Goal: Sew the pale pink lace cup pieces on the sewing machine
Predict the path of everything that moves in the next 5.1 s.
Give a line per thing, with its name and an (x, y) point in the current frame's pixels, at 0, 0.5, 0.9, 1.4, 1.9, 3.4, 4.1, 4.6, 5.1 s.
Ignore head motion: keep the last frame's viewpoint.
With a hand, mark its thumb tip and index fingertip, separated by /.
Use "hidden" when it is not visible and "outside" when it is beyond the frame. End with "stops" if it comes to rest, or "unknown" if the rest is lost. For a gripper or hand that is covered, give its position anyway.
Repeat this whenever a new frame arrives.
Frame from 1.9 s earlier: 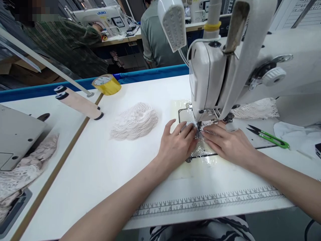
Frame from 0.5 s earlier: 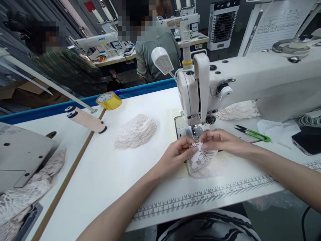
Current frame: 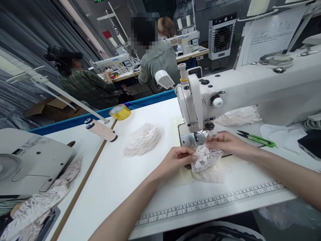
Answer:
pale pink lace cup piece: (206, 161) (198, 160) (195, 190) (146, 207) (137, 137) (143, 135) stops
pale pink lace cup piece: hidden hidden hidden hidden hidden hidden (228, 122) (215, 139) (198, 174)
left hand: (199, 159)/(199, 159) (195, 160)/(199, 158) (210, 205)/(209, 172) (129, 186)/(134, 189) (135, 124)/(136, 124) (132, 124)/(128, 107) (187, 161)/(193, 150) (192, 153)/(192, 160) (193, 158)/(192, 159)
right hand: (206, 148)/(207, 151) (206, 150)/(204, 154) (207, 187)/(212, 189) (171, 186)/(167, 180) (148, 134)/(149, 127) (171, 154)/(153, 141) (233, 120)/(230, 118) (211, 149)/(213, 154) (200, 161)/(196, 152)

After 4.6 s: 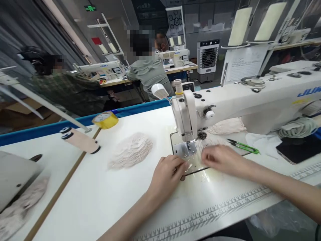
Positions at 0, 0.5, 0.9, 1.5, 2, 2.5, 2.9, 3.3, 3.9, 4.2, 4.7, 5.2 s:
pale pink lace cup piece: (207, 148) (192, 185) (196, 190) (196, 185) (195, 184) (194, 183) (192, 182) (193, 183) (191, 184) (193, 182) (201, 180) (200, 172)
left hand: (185, 163)/(185, 171) (186, 169)/(185, 170) (191, 174)/(187, 175) (189, 171)/(185, 171) (188, 171)/(185, 171) (188, 168)/(184, 168) (183, 167)/(181, 172) (182, 168)/(181, 174) (187, 174)/(184, 176) (186, 174)/(192, 166) (191, 170)/(189, 166) (198, 175)/(195, 161)
right hand: (203, 158)/(205, 163) (194, 171)/(189, 161) (202, 164)/(187, 163) (194, 148)/(194, 146) (191, 149)/(194, 150) (201, 149)/(205, 150) (191, 167)/(189, 166) (195, 169)/(189, 167) (197, 173)/(190, 176) (197, 179)/(198, 184) (195, 161)/(193, 164) (198, 152)/(196, 152)

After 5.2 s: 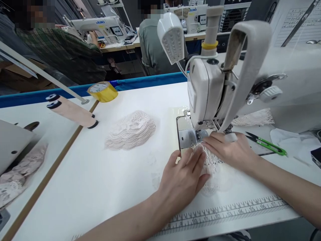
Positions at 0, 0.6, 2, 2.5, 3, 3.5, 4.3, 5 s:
pale pink lace cup piece: (211, 167) (206, 159) (208, 154) (198, 150) (204, 145) (204, 141) (203, 147) (202, 145)
left hand: (208, 172)/(205, 155) (208, 163)/(204, 147) (205, 158)/(203, 143) (189, 166)/(192, 169) (196, 156)/(200, 151) (203, 148)/(191, 157) (198, 164)/(205, 156) (197, 157)/(203, 148)
right hand: (210, 143)/(206, 142) (211, 145)/(204, 137) (213, 145)/(206, 137) (215, 162)/(216, 169) (219, 151)/(209, 151) (213, 139)/(213, 145) (215, 155)/(208, 160) (216, 148)/(206, 151)

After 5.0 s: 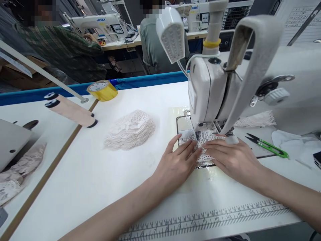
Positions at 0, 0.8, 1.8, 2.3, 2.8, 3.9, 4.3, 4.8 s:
pale pink lace cup piece: (202, 146) (204, 142) (200, 142) (199, 140) (198, 138) (197, 136) (197, 135) (195, 134)
left hand: (197, 158)/(204, 149) (196, 141)/(200, 149) (199, 156)/(202, 146) (198, 160)/(203, 150) (199, 156)/(201, 147) (200, 154)/(201, 144) stops
right hand: (216, 150)/(206, 152) (207, 142)/(204, 142) (210, 145)/(203, 144) (208, 152)/(203, 149) (208, 149)/(203, 143) (206, 147)/(203, 137) stops

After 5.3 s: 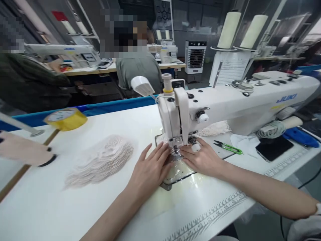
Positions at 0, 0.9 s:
pale pink lace cup piece: (175, 151) (180, 170)
left hand: (174, 161)/(173, 150) (178, 167)/(179, 161)
right hand: (184, 158)/(181, 152) (185, 166)/(179, 166)

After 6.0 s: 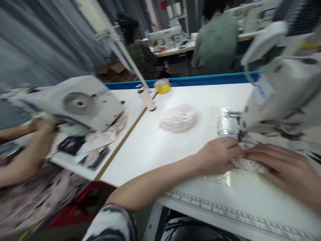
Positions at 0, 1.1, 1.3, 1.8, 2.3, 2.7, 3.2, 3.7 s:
pale pink lace cup piece: (247, 161) (246, 156) (246, 156) (245, 155) (244, 150) (243, 150) (244, 145) (245, 144)
left hand: (235, 159)/(243, 155) (228, 155)/(244, 149) (229, 154)/(243, 148) (231, 151)/(243, 147) (231, 151)/(245, 147) (229, 150)/(242, 143) (236, 152)/(245, 148) (240, 159)/(246, 152)
right hand: (261, 164)/(249, 158) (270, 160)/(250, 158) (270, 158)/(251, 158) (267, 156)/(250, 156) (269, 154)/(248, 152) (265, 152)/(247, 149) (259, 155)/(245, 151) (258, 156)/(247, 149)

